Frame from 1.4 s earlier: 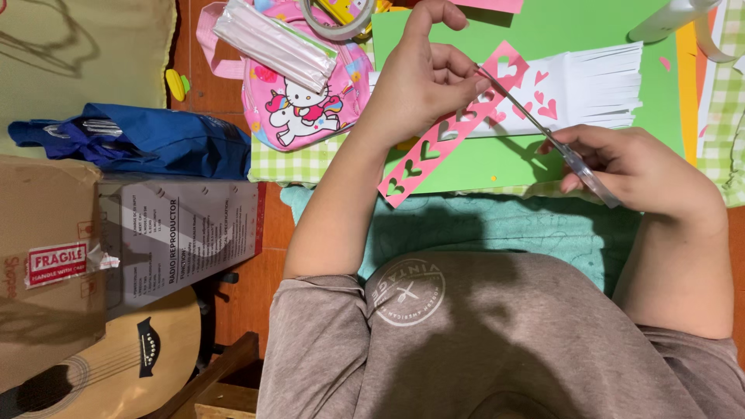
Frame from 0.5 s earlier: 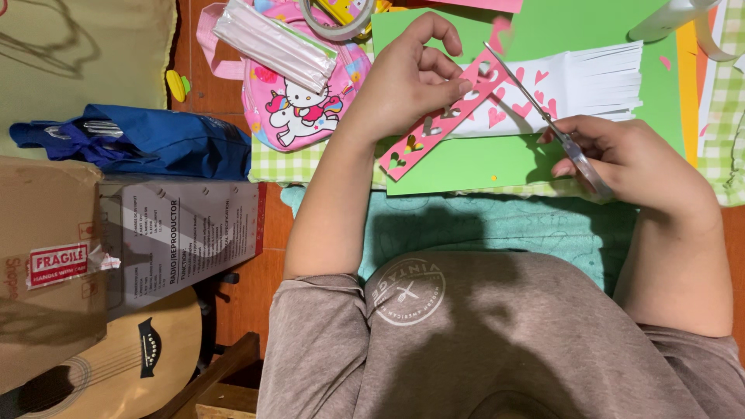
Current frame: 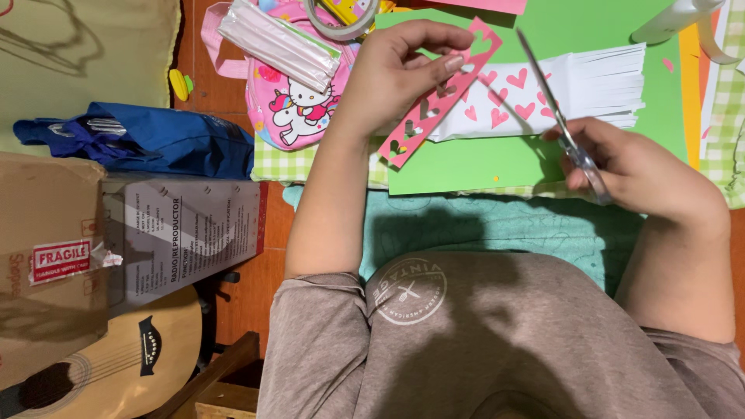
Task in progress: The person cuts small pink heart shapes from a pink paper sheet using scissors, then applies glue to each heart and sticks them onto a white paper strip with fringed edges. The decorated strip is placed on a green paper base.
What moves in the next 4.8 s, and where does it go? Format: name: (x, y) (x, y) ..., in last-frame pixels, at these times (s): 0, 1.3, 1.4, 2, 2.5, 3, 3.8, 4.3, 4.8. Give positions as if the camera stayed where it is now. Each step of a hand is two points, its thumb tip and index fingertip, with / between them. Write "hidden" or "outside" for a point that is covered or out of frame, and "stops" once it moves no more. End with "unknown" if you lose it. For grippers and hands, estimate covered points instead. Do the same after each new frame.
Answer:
scissors with clear handles: (563, 130) (555, 146) (555, 146) (564, 129) (560, 144) (559, 148) (549, 150) (549, 149) (562, 141)
pink paper strip with heart cutouts: (440, 98) (455, 124) (455, 124) (418, 109) (432, 111) (450, 116) (459, 131) (458, 131) (427, 104)
small pink square with heart cutout: hidden hidden hidden (460, 44) (479, 35) stops
left hand: (465, 62)/(468, 38) (476, 109)/(501, 51) (476, 109)/(501, 52) (442, 85)/(455, 39) (456, 86)/(465, 50) (468, 103)/(484, 43) (480, 118)/(505, 67) (479, 116)/(508, 62) (450, 79)/(463, 35)
right hand: (566, 182)/(551, 141) (560, 183)/(546, 146) (560, 181)/(546, 144) (569, 172)/(561, 140) (569, 189)/(556, 147) (570, 206)/(556, 152) (568, 186)/(542, 148) (561, 184)/(545, 146) (571, 177)/(560, 143)

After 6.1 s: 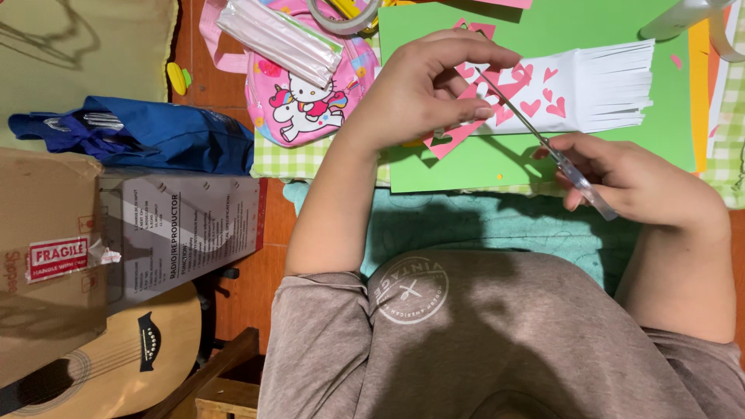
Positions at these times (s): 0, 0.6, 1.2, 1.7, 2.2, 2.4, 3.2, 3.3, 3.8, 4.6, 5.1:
scissors with clear handles: (551, 149) (551, 148) (564, 131) (565, 131) (568, 132) (579, 132) (550, 150) (549, 151) (547, 146) (568, 133) (559, 146)
pink paper strip with heart cutouts: (468, 123) (468, 124) (430, 89) (437, 85) (457, 86) (479, 86) (492, 110) (492, 110) (490, 112) (445, 80) (465, 65)
left hand: (489, 116)/(508, 57) (488, 118)/(512, 61) (461, 61)/(464, 9) (460, 61)/(458, 25) (469, 71)/(478, 34) (470, 87)/(487, 34) (483, 111)/(511, 72) (483, 109)/(510, 72) (479, 115)/(512, 71) (460, 64)/(461, 36) (461, 49)/(471, 25)
right hand: (566, 195)/(545, 151) (565, 185)/(547, 146) (579, 174)/(569, 141) (577, 173)/(565, 142) (582, 180)/(565, 140) (580, 203)/(571, 139) (565, 201)/(545, 152) (564, 199)/(546, 150) (567, 184)/(547, 149) (583, 179)/(574, 143) (572, 196)/(559, 154)

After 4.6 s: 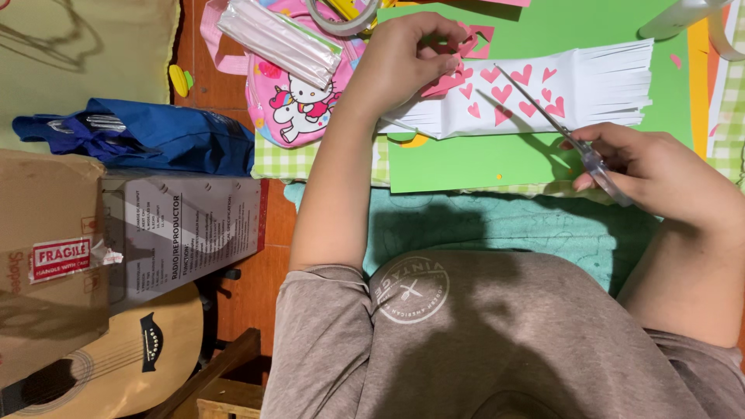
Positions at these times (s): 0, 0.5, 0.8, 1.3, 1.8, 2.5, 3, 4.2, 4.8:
scissors with clear handles: (567, 134) (558, 147) (560, 147) (550, 149) (551, 150) (565, 143) (616, 128) (698, 98) (672, 86)
pink paper strip with heart cutouts: (443, 81) (463, 66) (477, 60) (499, 82) (502, 85) (439, 85) (433, 84) hidden hidden
left hand: (459, 65)/(460, 37) (459, 51)/(468, 27) (462, 58)/(485, 31) (489, 103)/(513, 47) (493, 109)/(515, 50) (455, 69)/(463, 16) (451, 56)/(465, 25) (424, 41)/(424, 30) (423, 61)/(426, 45)
right hand: (581, 180)/(573, 144) (571, 197)/(558, 155) (571, 218)/(563, 153) (565, 192)/(545, 152) (562, 190)/(544, 152) (574, 186)/(566, 143) (619, 168)/(616, 133) (702, 145)/(715, 97) (703, 129)/(703, 94)

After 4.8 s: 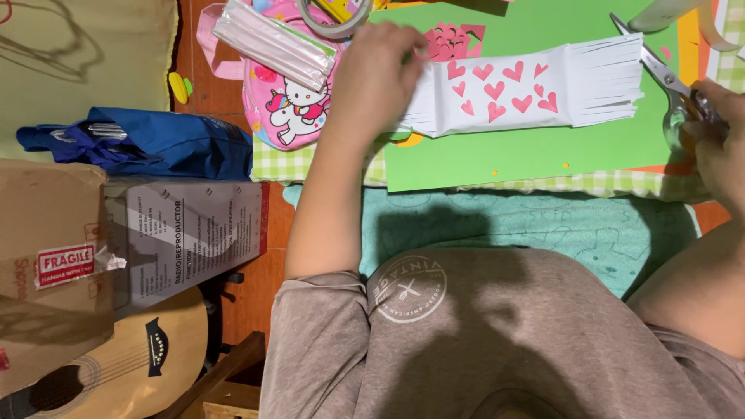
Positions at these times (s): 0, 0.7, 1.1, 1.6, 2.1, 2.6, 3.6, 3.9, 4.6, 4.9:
white fringed paper with pink hearts: (512, 90) (512, 97) (510, 100) (513, 107) (564, 53) (551, 47) (517, 119) stops
small pink square with heart cutout: (473, 40) (473, 40) (473, 40) (473, 40) (473, 40) (473, 40) (473, 40) (473, 40) (524, 66) (527, 77)
left hand: (419, 62)/(421, 46) (440, 80)/(436, 50) (441, 79)/(439, 56) (442, 80)/(435, 55) (460, 133)/(456, 36) (464, 86)/(490, 61) (457, 55)/(458, 39) (472, 38)/(462, 36) (510, 57)/(504, 49) (490, 78)/(495, 62)
right hand: (703, 124)/(703, 90) (516, 144)/(517, 42) (507, 150)/(496, 49) (524, 129)/(515, 75) (586, 54)/(596, 18) (697, 48)/(640, 3) (667, 88)/(681, 54) (616, 95)/(624, 81) (533, 76)/(537, 63) (536, 98)/(540, 86)

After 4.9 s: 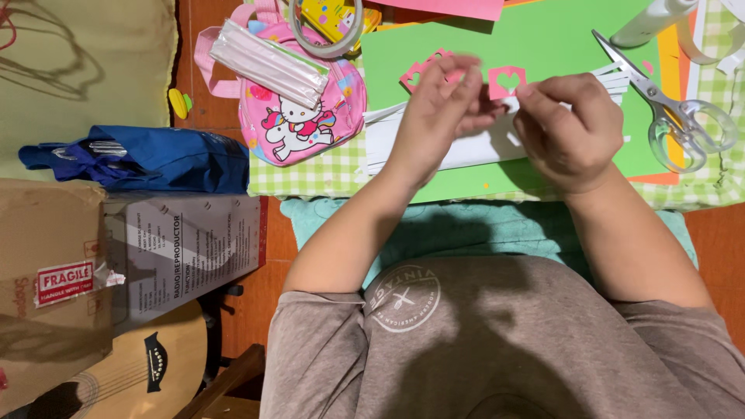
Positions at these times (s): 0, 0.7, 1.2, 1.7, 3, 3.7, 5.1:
small pink square with heart cutout: (506, 83) (512, 92) (498, 77) (482, 77) (499, 93) (501, 93) (502, 86)
white glue bottle with red tip: (652, 20) (652, 20) (652, 20) (660, 12) (567, 84) (564, 88) (588, 89)
left hand: (475, 82)/(480, 66) (480, 98)/(486, 70) (481, 95)/(475, 95) (469, 91)/(460, 85) (481, 103)/(486, 85) (486, 103)/(492, 85) (491, 95)/(494, 74)
right hand: (521, 101)/(524, 89) (526, 84)/(525, 91) (647, 32)/(667, 24) (667, 11)/outside (589, 80)/(596, 70) (594, 89)/(598, 73) (610, 86)/(618, 72)

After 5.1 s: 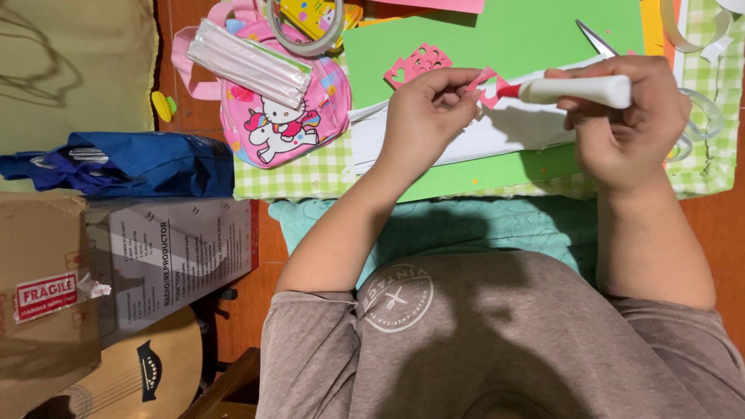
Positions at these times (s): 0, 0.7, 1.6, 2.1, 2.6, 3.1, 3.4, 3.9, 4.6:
small pink square with heart cutout: (489, 88) (488, 89) (492, 88) (494, 90) (496, 93) stops
white glue bottle with red tip: (573, 91) (577, 84) (553, 103) (555, 100) (552, 105) (554, 102) (560, 99) (561, 97) (554, 97)
left hand: (478, 97)/(481, 76) (476, 98)/(479, 75) (478, 100)/(482, 70) (479, 103)/(480, 59) stops
right hand: (595, 85)/(602, 72) (601, 88)/(607, 76) (574, 101)/(575, 86) (578, 100)/(579, 85) (576, 99)/(577, 84) (571, 93)/(575, 82) (575, 96)/(583, 81) stops

